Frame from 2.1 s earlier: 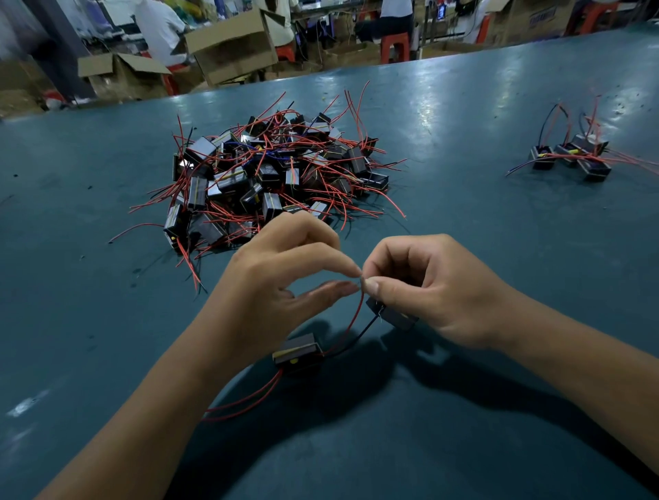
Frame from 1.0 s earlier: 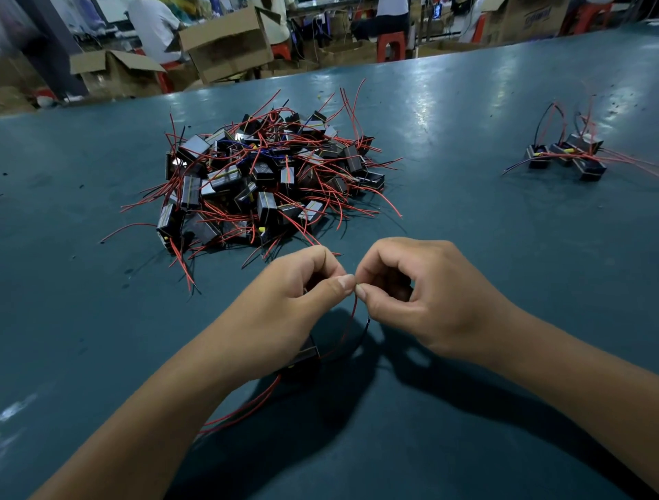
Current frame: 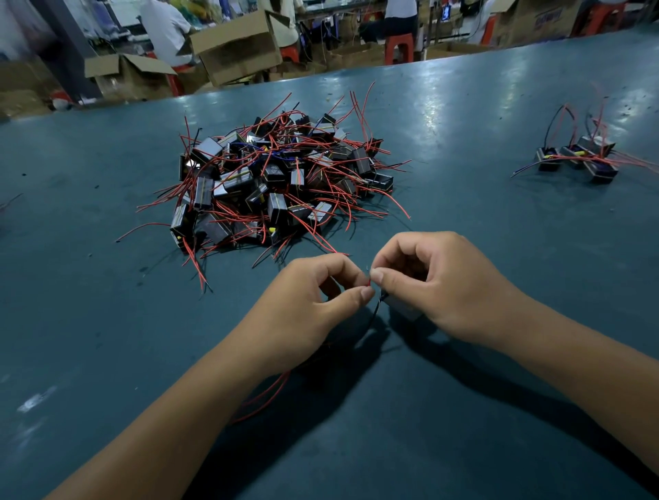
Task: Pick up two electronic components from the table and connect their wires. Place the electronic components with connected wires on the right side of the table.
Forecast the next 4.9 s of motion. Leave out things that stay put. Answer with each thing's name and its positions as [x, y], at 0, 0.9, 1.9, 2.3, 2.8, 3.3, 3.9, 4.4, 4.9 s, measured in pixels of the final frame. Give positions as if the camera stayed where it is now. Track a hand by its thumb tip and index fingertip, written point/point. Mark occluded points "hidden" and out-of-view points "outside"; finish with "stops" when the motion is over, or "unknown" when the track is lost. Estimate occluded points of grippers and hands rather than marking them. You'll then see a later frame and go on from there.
black electronic component with red wires: hidden hidden [314, 316] [350, 297] [385, 287] [397, 280] [406, 294] [401, 309] [437, 260]
black electronic component with red wires: [404, 305] [405, 303] [411, 281] [410, 262] [401, 247] [399, 233] [420, 251] [416, 255] [429, 236]
left hand: [372, 291]/[364, 299] [375, 306]/[358, 305] [336, 293]/[326, 291] [343, 283]/[345, 285] [364, 281]/[366, 280] [358, 273]/[362, 274] [383, 298]/[400, 285] [361, 299]/[392, 303] [359, 292]/[387, 293]
right hand: [370, 273]/[377, 283] [377, 284]/[379, 281] [388, 284]/[407, 267] [389, 265]/[415, 245] [378, 302]/[390, 275] [404, 233]/[408, 223] [411, 251]/[422, 249] [382, 279]/[418, 270] [425, 274]/[439, 262]

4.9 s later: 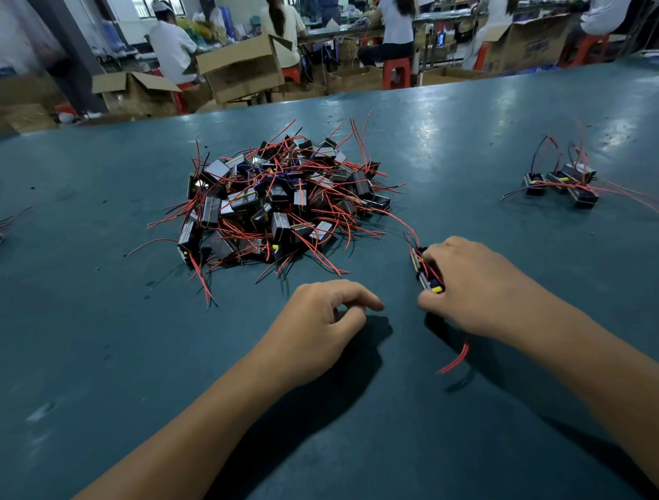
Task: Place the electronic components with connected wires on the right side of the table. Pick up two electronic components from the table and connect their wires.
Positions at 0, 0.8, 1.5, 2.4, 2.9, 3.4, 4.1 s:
black electronic component with red wires: [430, 280] [491, 189] [554, 203] stops
black electronic component with red wires: [422, 259] [512, 224] [582, 197] stops
black electronic component with red wires: hidden hidden hidden [368, 190] [439, 187] [366, 271] [363, 294]
left hand: [358, 308]/[384, 309] [361, 307]/[381, 313] [347, 297]/[366, 302] [344, 291]/[363, 296] [343, 291]/[363, 292] [360, 267]/[364, 274] [373, 292]/[371, 293]
right hand: [419, 292]/[433, 281] [496, 192]/[509, 188] [367, 209]/[372, 205] [359, 195]/[379, 206] [443, 182]/[445, 184] [366, 266]/[368, 283] [359, 291]/[383, 308]

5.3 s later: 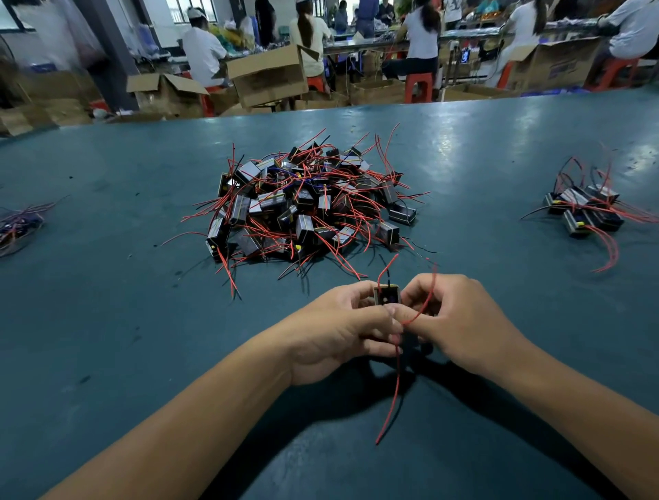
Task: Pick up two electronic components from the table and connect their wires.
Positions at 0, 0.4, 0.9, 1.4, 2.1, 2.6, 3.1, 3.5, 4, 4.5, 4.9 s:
black electronic component with red wires: [387, 300] [385, 304] [395, 294] [398, 293] [389, 298] [385, 298] [346, 301] [344, 305] [344, 303] [350, 304] [345, 301]
black electronic component with red wires: hidden hidden hidden hidden hidden hidden hidden hidden [401, 178] [450, 302] [448, 306]
left hand: [398, 332]/[409, 303] [399, 345]/[408, 308] [403, 340]/[405, 312] [392, 315]/[398, 315] [373, 310]/[382, 310] [387, 315]/[383, 306] [345, 309]/[342, 295] [339, 294]/[349, 288] [349, 293]/[354, 263] [359, 279]/[363, 276] [347, 279]/[352, 274]
right hand: [384, 309]/[404, 313] [381, 309]/[399, 312] [390, 291]/[406, 306] [391, 291]/[408, 307] [388, 288]/[397, 314] [385, 290]/[399, 315] [423, 226]/[416, 236] [408, 191]/[421, 207] [398, 180]/[412, 185] [430, 323]/[439, 296] [473, 254]/[464, 253]

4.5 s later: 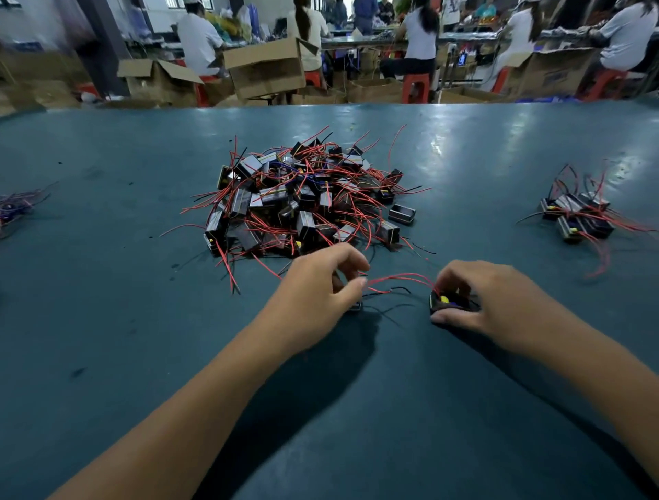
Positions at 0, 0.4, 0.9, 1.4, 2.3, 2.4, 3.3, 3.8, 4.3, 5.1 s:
black electronic component with red wires: [352, 302] [347, 299] [345, 299] [345, 300] [345, 299] [345, 299] [364, 309] [351, 300] [345, 308] [347, 311]
black electronic component with red wires: [449, 303] [448, 307] [448, 307] [448, 317] [452, 319] [451, 310] [449, 294] [462, 304] [462, 311] [461, 310]
left hand: [362, 278]/[366, 275] [348, 278]/[354, 272] [351, 293]/[356, 289] [355, 294]/[357, 291] [356, 293]/[354, 291] [353, 291]/[354, 289] [397, 291]/[373, 318] [386, 288]/[365, 303] [358, 292]/[360, 291] [357, 295]/[362, 297]
right hand: [429, 323]/[439, 297] [474, 257]/[464, 255] [488, 319]/[462, 273] [464, 322]/[453, 318] [446, 331]/[440, 310] [444, 327]/[448, 304] [441, 308]/[451, 287] [455, 319]/[462, 301] [452, 322]/[458, 306] [440, 322]/[440, 289]

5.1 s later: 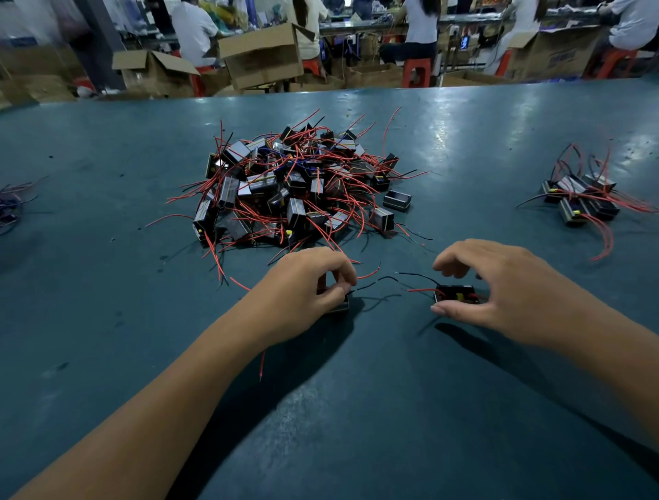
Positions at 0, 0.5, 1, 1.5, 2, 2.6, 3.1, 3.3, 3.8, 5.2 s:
black electronic component with red wires: [456, 297] [456, 296] [455, 298] [455, 300] [455, 300] [450, 299] [444, 306] [441, 305] [445, 303] [442, 288]
left hand: [348, 284]/[353, 286] [350, 282]/[351, 285] [341, 281]/[354, 283] [345, 279]/[355, 282] [347, 279]/[354, 283] [413, 322]/[434, 305] [392, 303]/[407, 292] [393, 304]/[409, 284] [314, 241]/[332, 226] [365, 287]/[357, 292]
right hand: [433, 310]/[434, 276] [430, 312]/[436, 282] [442, 311]/[434, 274] [446, 324]/[438, 272] [454, 287]/[441, 275] [429, 280]/[435, 287] [441, 310]/[439, 304] [441, 313]/[438, 308] [410, 305]/[406, 307] [414, 284]/[413, 288]

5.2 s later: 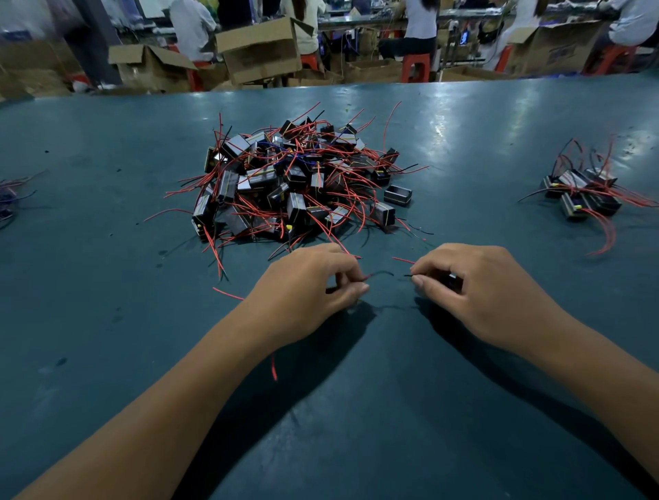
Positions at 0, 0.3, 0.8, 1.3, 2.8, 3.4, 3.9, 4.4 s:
black electronic component with red wires: [334, 290] [337, 302] [350, 298] hidden hidden hidden hidden [356, 311]
black electronic component with red wires: [445, 282] [447, 280] [442, 285] [436, 287] stops
left hand: [366, 281]/[359, 287] [367, 278]/[376, 271] [382, 274]/[373, 287] [386, 270]/[379, 286] [392, 277]/[400, 286] [394, 263]/[391, 265] [391, 272]/[381, 285] [383, 272]/[378, 291]
right hand: [416, 279]/[415, 282] [419, 275]/[412, 275] [407, 276]/[409, 282] [403, 272]/[402, 277] [399, 267]/[398, 271] [394, 275]/[394, 281] [393, 287]/[392, 291] [394, 285]/[402, 292]

